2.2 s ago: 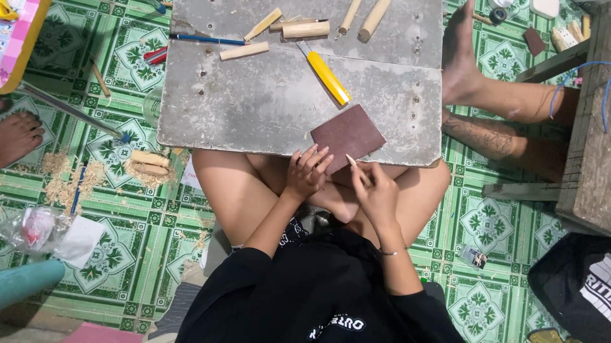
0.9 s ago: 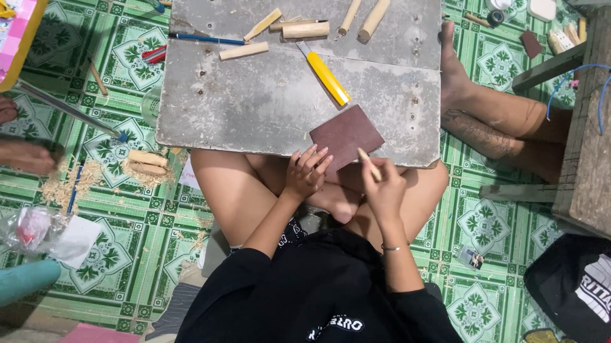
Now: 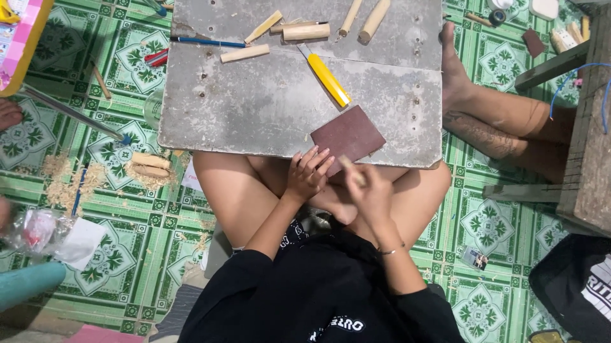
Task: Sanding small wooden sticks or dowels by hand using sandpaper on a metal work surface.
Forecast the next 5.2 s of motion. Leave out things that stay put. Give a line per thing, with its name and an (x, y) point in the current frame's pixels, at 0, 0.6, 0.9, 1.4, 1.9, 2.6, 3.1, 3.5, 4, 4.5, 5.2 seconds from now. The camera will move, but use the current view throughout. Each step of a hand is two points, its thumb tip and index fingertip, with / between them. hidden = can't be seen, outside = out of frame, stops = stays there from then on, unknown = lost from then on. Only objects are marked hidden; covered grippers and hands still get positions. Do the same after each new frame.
small pointed wooden stick: (351, 170) (352, 171) (373, 161) (362, 163) (369, 180) (352, 165) (354, 168) (348, 167) stops
left hand: (323, 167)/(335, 158) (323, 167)/(336, 158) (324, 168)/(335, 158) (327, 168)/(336, 158) (326, 169)/(336, 158) (328, 168)/(336, 158) (230, 183)/(209, 167) (195, 181)/(223, 203) (200, 180)/(212, 179) (198, 181)/(196, 170) (198, 183)/(194, 166)
right hand: (350, 175)/(355, 169) (345, 172)/(350, 169) (368, 162)/(371, 158) (359, 166)/(362, 163) (367, 179)/(371, 167) (350, 170)/(354, 153) (351, 170)/(353, 161) (348, 170)/(349, 163) (347, 169)/(348, 163) stops

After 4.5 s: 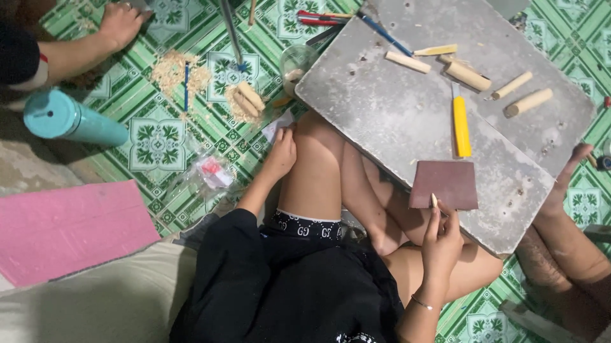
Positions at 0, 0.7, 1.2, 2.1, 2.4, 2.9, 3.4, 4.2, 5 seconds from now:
small pointed wooden stick: (436, 209) (437, 208) (438, 209) (434, 213) (429, 212) (453, 211) (457, 214) (432, 211) (428, 212)
left hand: (294, 138)/(295, 128) (292, 139)/(296, 123) (350, 153)/(353, 149) (418, 197)/(434, 177) (418, 197)/(433, 177) (416, 197)/(433, 177) stops
right hand: (436, 211)/(438, 204) (435, 212)/(437, 204) (434, 210)/(439, 207) (431, 214)/(435, 214) (426, 215)/(429, 215) (450, 213)/(454, 213) (462, 221)/(459, 220) (427, 212)/(432, 207) (423, 212)/(428, 209)

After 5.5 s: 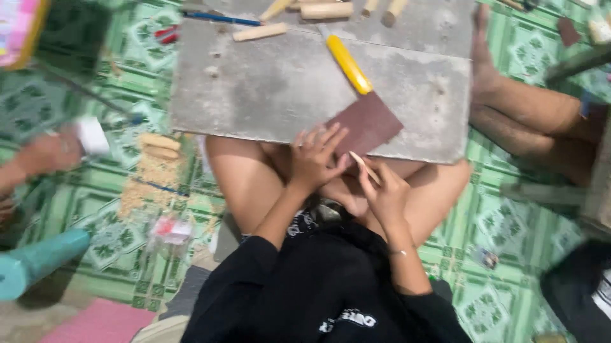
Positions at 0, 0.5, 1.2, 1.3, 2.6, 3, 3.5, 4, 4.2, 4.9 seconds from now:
small pointed wooden stick: (364, 167) (381, 153) (390, 150) (384, 151) (376, 155) stops
right hand: (361, 166)/(363, 163) (380, 152)/(385, 151) (391, 151)/(396, 151) (378, 148)/(390, 154) (380, 155)/(377, 157) (380, 158)/(377, 156) (368, 154)/(373, 146) (364, 153)/(369, 148) (363, 155)/(367, 149) (369, 152)/(372, 151)

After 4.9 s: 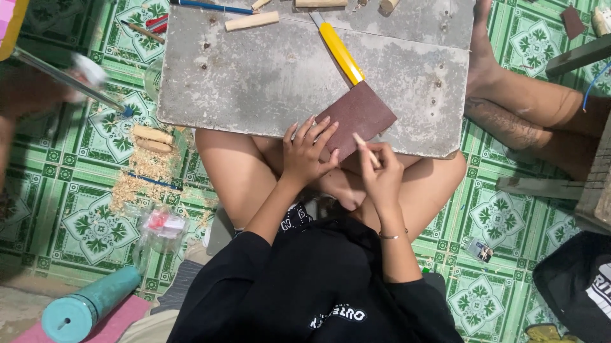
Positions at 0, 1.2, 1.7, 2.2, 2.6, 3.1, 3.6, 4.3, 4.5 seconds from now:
small pointed wooden stick: (367, 150) (365, 155) (356, 156) (372, 150) (352, 157) (368, 147) (369, 147) (355, 155) (359, 154)
right hand: (362, 148)/(364, 147) (360, 154)/(363, 153) (353, 157)/(356, 155) (369, 148)/(371, 148) (349, 158)/(351, 157) (364, 150)/(368, 149) (369, 149)/(371, 148) (350, 158)/(354, 158) (355, 155)/(360, 156)

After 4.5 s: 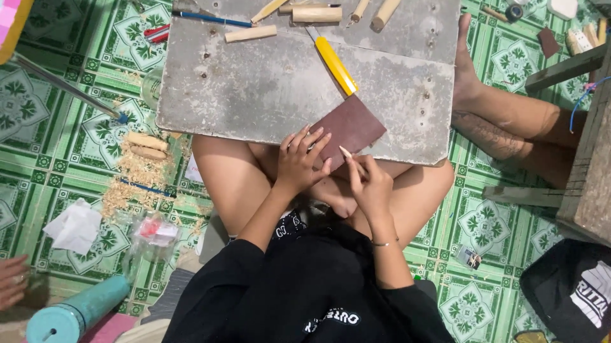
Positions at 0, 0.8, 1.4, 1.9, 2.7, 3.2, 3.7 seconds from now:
small pointed wooden stick: (352, 161) (355, 162) (375, 155) (373, 172) (344, 172) (360, 156) (355, 157)
right hand: (349, 162)/(353, 163) (354, 163)/(356, 165) (381, 155)/(377, 160) (375, 174)/(372, 168) (346, 179)/(344, 169) (358, 161)/(359, 153) (351, 162)/(356, 158)

